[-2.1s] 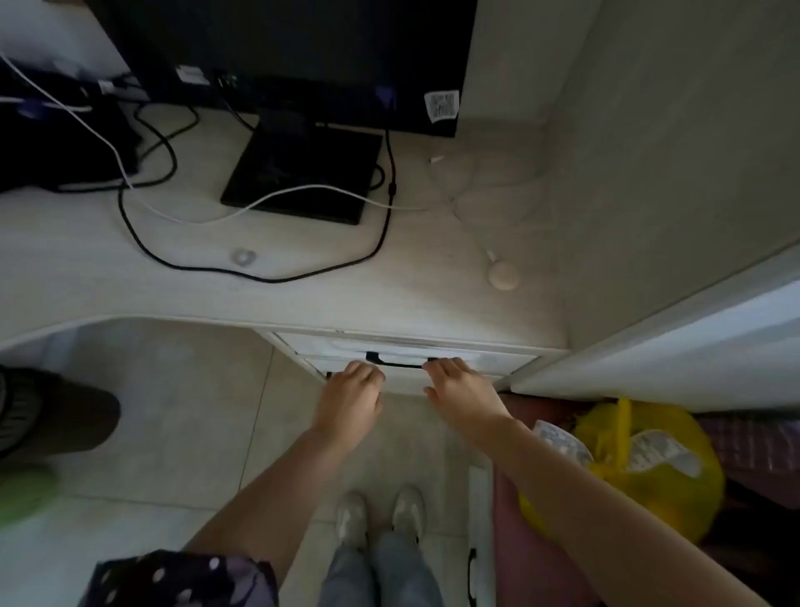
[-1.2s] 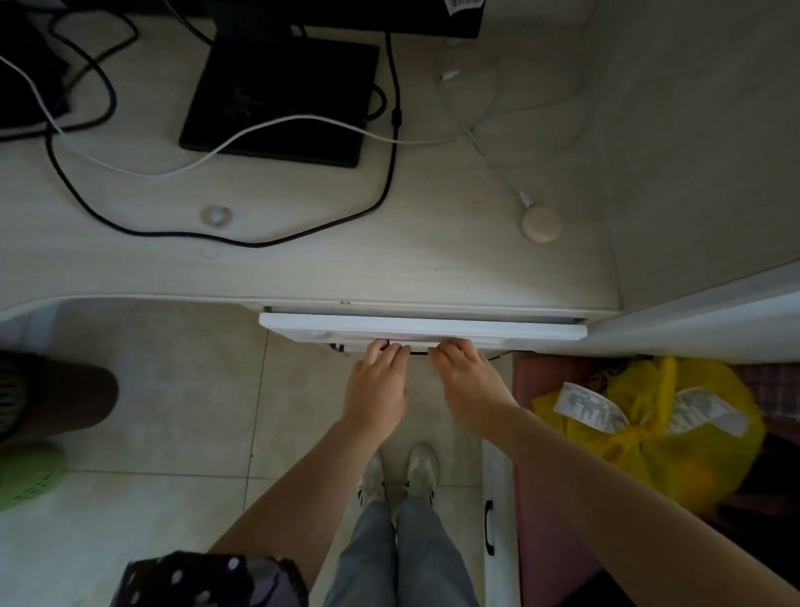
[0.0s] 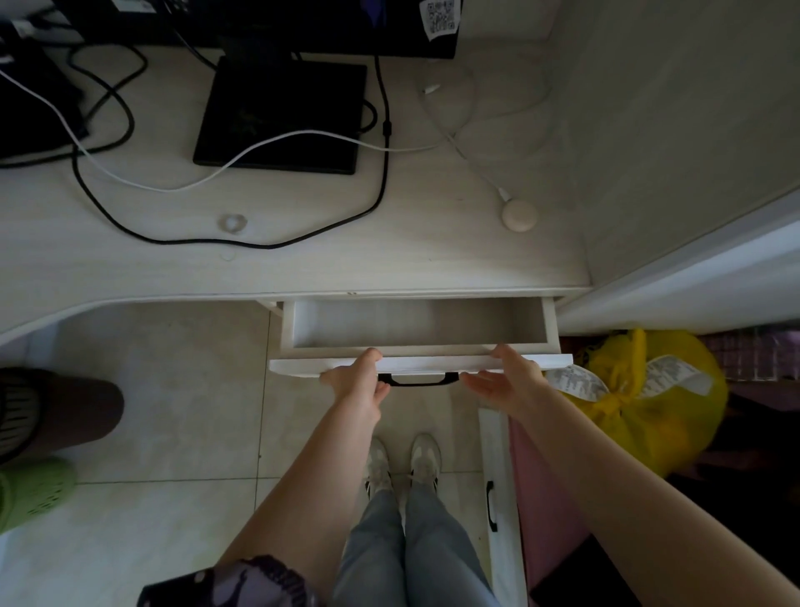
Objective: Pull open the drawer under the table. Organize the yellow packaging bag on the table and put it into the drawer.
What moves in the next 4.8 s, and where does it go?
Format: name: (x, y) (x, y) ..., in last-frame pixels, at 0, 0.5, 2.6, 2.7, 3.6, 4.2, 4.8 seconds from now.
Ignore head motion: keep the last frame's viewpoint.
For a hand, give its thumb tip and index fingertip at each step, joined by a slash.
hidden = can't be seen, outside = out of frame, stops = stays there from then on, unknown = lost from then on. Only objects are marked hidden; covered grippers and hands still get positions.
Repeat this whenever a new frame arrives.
white drawer with black handle: (420, 340) (421, 369) (190, 465) (190, 465) hidden hidden hidden
left hand: (380, 352)/(353, 366) (384, 416)/(351, 414) outside outside outside outside outside
right hand: (484, 352)/(489, 360) (486, 411)/(489, 408) unknown

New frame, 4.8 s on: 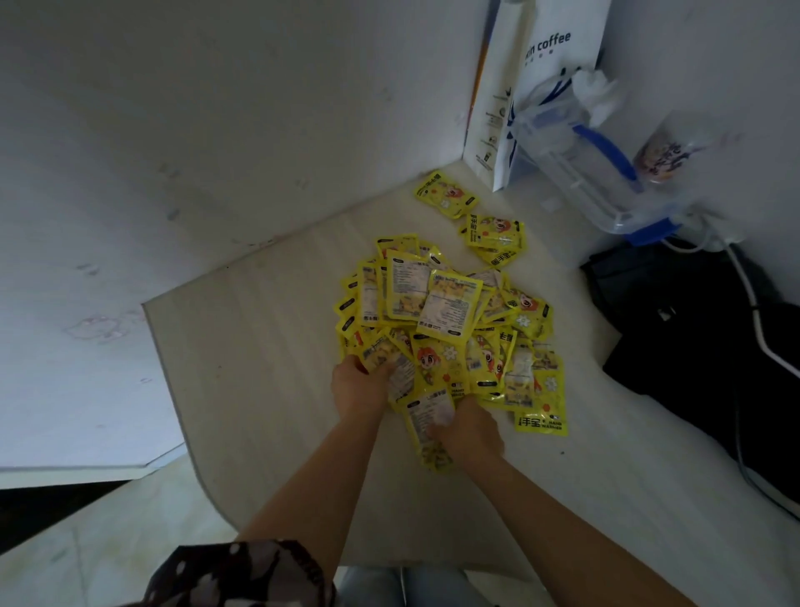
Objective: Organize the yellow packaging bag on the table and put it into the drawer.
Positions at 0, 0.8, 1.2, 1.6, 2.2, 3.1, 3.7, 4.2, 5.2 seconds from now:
bunch of yellow snack packets: (390, 367) (376, 299) (395, 287) (404, 289) (404, 292) (392, 292) (392, 294) (403, 289) (412, 294)
bunch of yellow snack packets: (431, 426) (478, 330) (459, 302) (453, 301) (450, 300) (456, 296) (487, 299) (474, 295) (466, 299)
left hand: (393, 359)/(375, 374) (372, 288)/(378, 291) (394, 269)/(388, 281) (400, 268)/(399, 279) (409, 272)/(403, 288) (413, 293)/(407, 277) (386, 291)/(377, 288) (398, 282)/(396, 277) (409, 287)/(406, 284)
right hand: (427, 423)/(456, 414) (457, 326)/(484, 325) (446, 296)/(467, 302) (446, 296)/(462, 304) (448, 298)/(460, 296) (457, 293)/(461, 281) (490, 298)/(500, 293) (473, 289)/(488, 284) (461, 295)/(476, 285)

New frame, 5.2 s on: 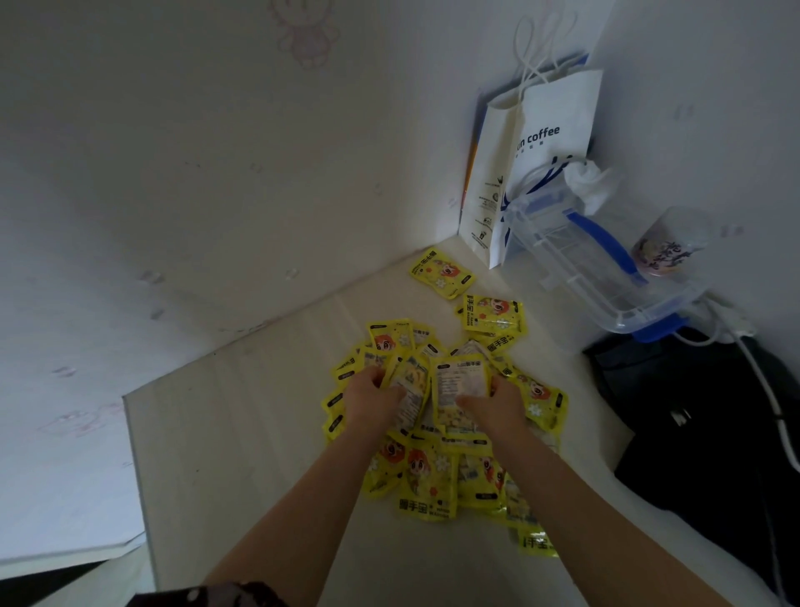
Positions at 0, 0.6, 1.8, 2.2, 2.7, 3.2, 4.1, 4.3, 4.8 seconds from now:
bunch of yellow snack packets: (404, 392) (359, 440) outside outside outside outside outside outside outside
bunch of yellow snack packets: (461, 397) (486, 425) outside outside hidden hidden outside outside outside
left hand: (400, 386)/(397, 382) (352, 435)/(347, 433) outside outside outside outside outside outside outside
right hand: (455, 395)/(473, 380) (480, 420)/(497, 398) outside outside unknown

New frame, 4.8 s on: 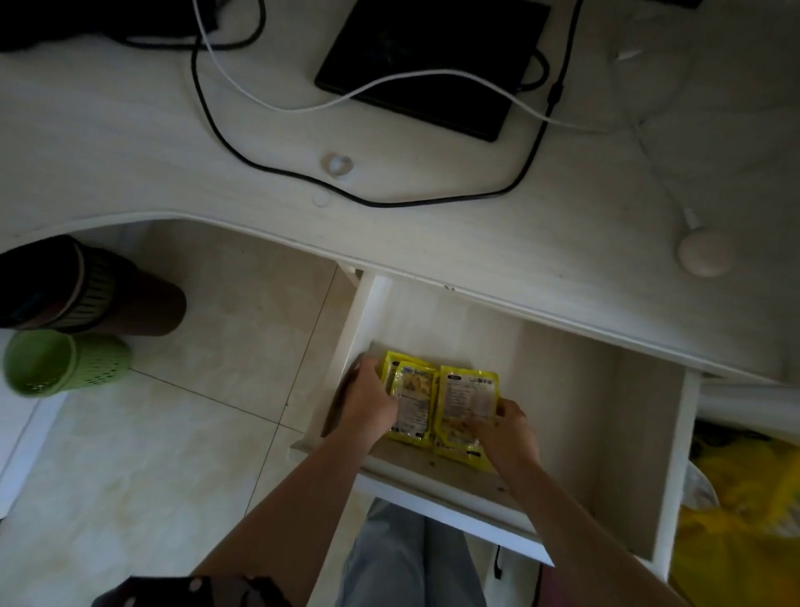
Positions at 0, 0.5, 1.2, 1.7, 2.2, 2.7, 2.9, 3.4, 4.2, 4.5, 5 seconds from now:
bunch of yellow snack packets: (410, 399) (395, 384) (395, 384) (395, 384) hidden hidden hidden hidden hidden hidden hidden
bunch of yellow snack packets: (466, 411) (448, 423) (448, 423) hidden hidden hidden hidden hidden hidden hidden hidden
left hand: (392, 398)/(379, 354) (372, 413)/(367, 376) outside outside outside outside outside outside outside outside outside
right hand: (470, 415)/(482, 406) (485, 408)/(477, 384) (80, 464)/(98, 432) outside outside outside outside outside outside outside outside

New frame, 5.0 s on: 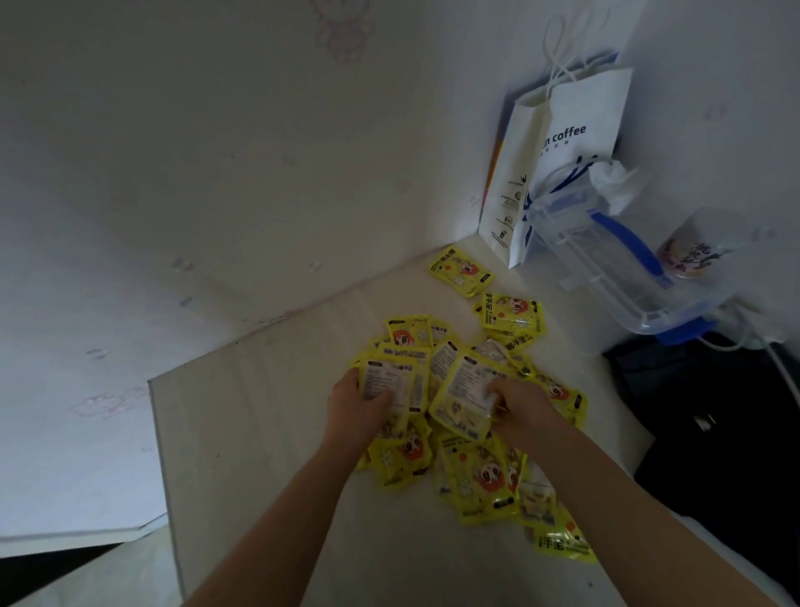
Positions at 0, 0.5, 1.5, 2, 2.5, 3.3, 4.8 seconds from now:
bunch of yellow snack packets: (390, 392) (394, 378) (396, 368) (390, 374) (376, 400) (383, 479) (392, 477)
bunch of yellow snack packets: (470, 394) (453, 379) (455, 374) (455, 370) (477, 384) (494, 483) (492, 475)
left hand: (388, 391)/(383, 382) (384, 373)/(375, 371) (390, 364)/(380, 356) (386, 366)/(382, 357) (370, 395)/(364, 385) (381, 475)/(370, 464) (389, 471)/(380, 461)
right hand: (487, 400)/(492, 407) (468, 387)/(467, 376) (453, 372)/(477, 359) (453, 372)/(459, 363) (474, 380)/(480, 363) (499, 467)/(510, 458) (493, 464)/(508, 449)

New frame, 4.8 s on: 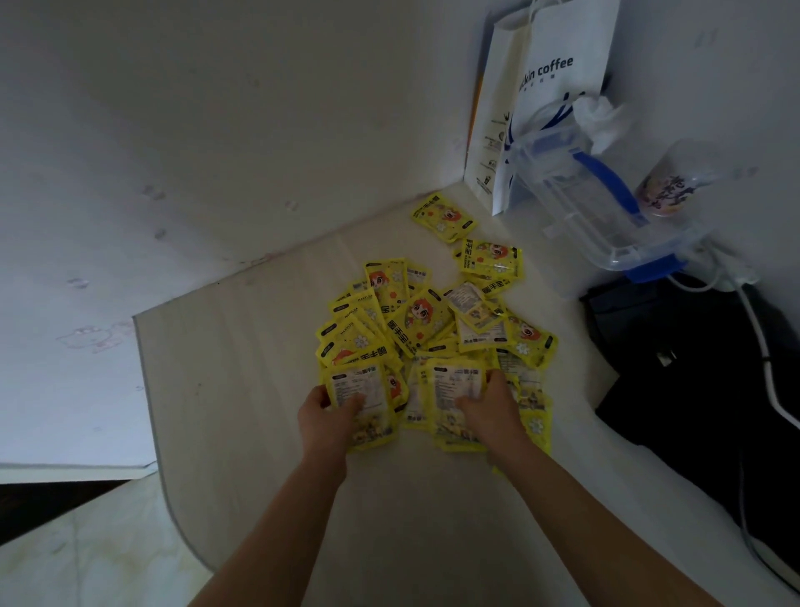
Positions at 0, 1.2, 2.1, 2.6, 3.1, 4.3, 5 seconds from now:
bunch of yellow snack packets: (361, 403) outside outside outside outside outside outside
bunch of yellow snack packets: (455, 402) outside hidden hidden outside outside outside
left hand: (358, 397)/(350, 389) (396, 602)/(391, 583) outside outside outside outside outside
right hand: (457, 392)/(474, 380) outside unknown

